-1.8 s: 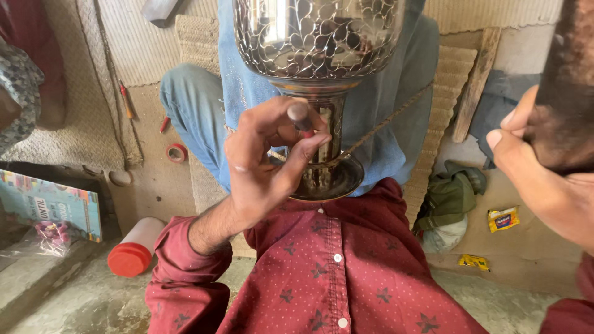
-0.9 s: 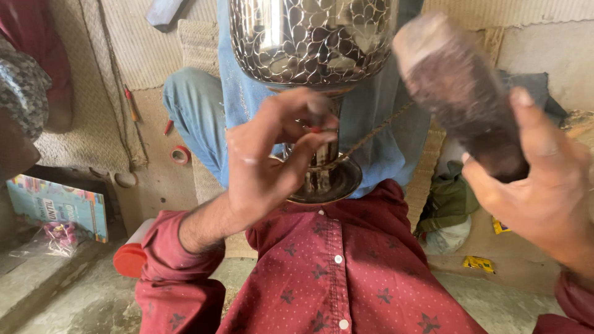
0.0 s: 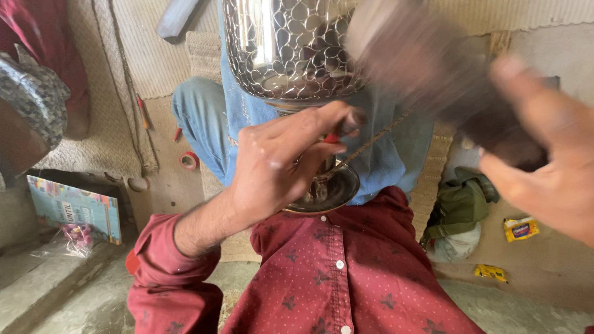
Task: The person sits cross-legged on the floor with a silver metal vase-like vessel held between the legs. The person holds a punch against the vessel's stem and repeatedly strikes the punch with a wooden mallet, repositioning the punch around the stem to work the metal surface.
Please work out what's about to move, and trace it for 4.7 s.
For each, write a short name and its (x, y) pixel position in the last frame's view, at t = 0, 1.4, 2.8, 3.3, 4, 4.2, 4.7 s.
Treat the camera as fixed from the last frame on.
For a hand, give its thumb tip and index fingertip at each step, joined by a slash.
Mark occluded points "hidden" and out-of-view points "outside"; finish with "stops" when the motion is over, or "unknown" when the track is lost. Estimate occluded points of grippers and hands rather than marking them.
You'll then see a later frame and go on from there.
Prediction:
metal punch with red tape: (342, 129) (381, 178) (286, 125) (329, 116) (378, 131) (383, 139) (390, 151)
dark wooden mallet: (445, 83) (518, 236) (505, 64) (447, 74) (448, 124) (439, 144) (450, 167)
left hand: (334, 143)/(345, 104) (347, 172)/(415, 171) (310, 139)/(280, 119) (331, 132)/(330, 105) (330, 145)/(381, 113) (330, 147)/(394, 117) (351, 145)/(409, 133)
right hand: (482, 150)/(494, 69) (441, 210)/(539, 232) (474, 116)/(466, 59) (497, 133)/(504, 61) (454, 173)/(499, 122) (442, 181)/(478, 145) (407, 197)/(454, 165)

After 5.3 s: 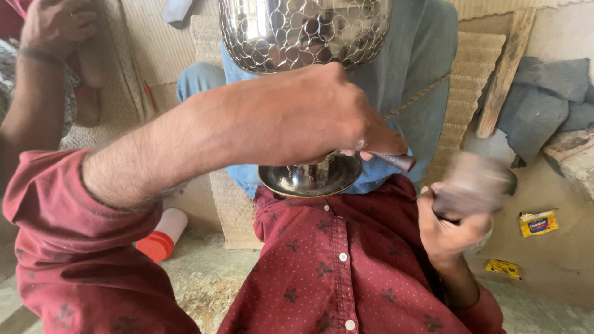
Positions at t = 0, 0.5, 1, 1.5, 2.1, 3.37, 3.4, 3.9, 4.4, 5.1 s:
metal punch with red tape: (388, 158) (406, 133) (400, 136) (354, 97) (183, 135) (239, 128) (244, 120) (288, 90) (285, 99) (292, 105)
dark wooden mallet: (467, 190) (531, 216) (521, 152) (464, 87) (440, 178) (437, 183) (437, 183) (431, 174) (451, 84) (383, 55)
left hand: (357, 140)/(410, 145) (347, 131)/(424, 113) (342, 136)/(408, 119) (332, 121)/(349, 82) (212, 131)/(177, 122) (261, 130)/(245, 119) (266, 126)/(250, 116) (304, 109)/(279, 68) (299, 112)/(279, 71) (299, 117)/(288, 92)
right hand: (426, 193)/(470, 189) (483, 194)/outside (442, 176)/(523, 143) (500, 136)/(545, 69) (429, 171)/(439, 158) (456, 264)/(480, 266) (461, 247)/(487, 246) (432, 180)/(439, 161) (431, 162)/(476, 75) (471, 126)/(461, 59)

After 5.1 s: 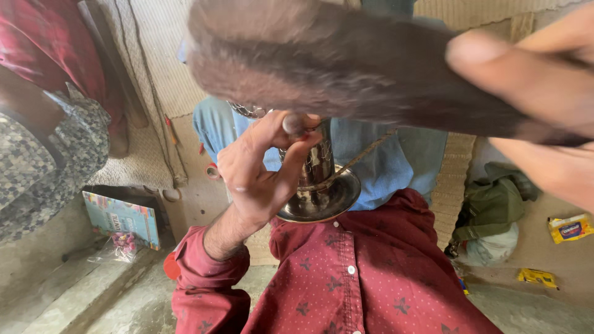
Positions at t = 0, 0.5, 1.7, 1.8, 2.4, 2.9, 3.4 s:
metal punch with red tape: (296, 129) hidden (377, 126) (391, 135) (394, 165) (389, 152) (374, 127)
dark wooden mallet: (381, 74) (362, 88) (462, 125) (479, 127) (519, 219) (475, 162) (533, 131)
left hand: (304, 139)/(290, 118) (305, 136)/(292, 116) (322, 140)/(380, 101) (330, 144)/(393, 106) (349, 151)/(408, 148) (333, 151)/(397, 129) (323, 140)/(366, 111)
right hand: (476, 136)/(454, 75) (470, 130)/(451, 58) (433, 173)/(471, 132) (432, 177)/(491, 137) (454, 198)/(550, 211) (437, 186)/(472, 168) (470, 163)/(521, 140)

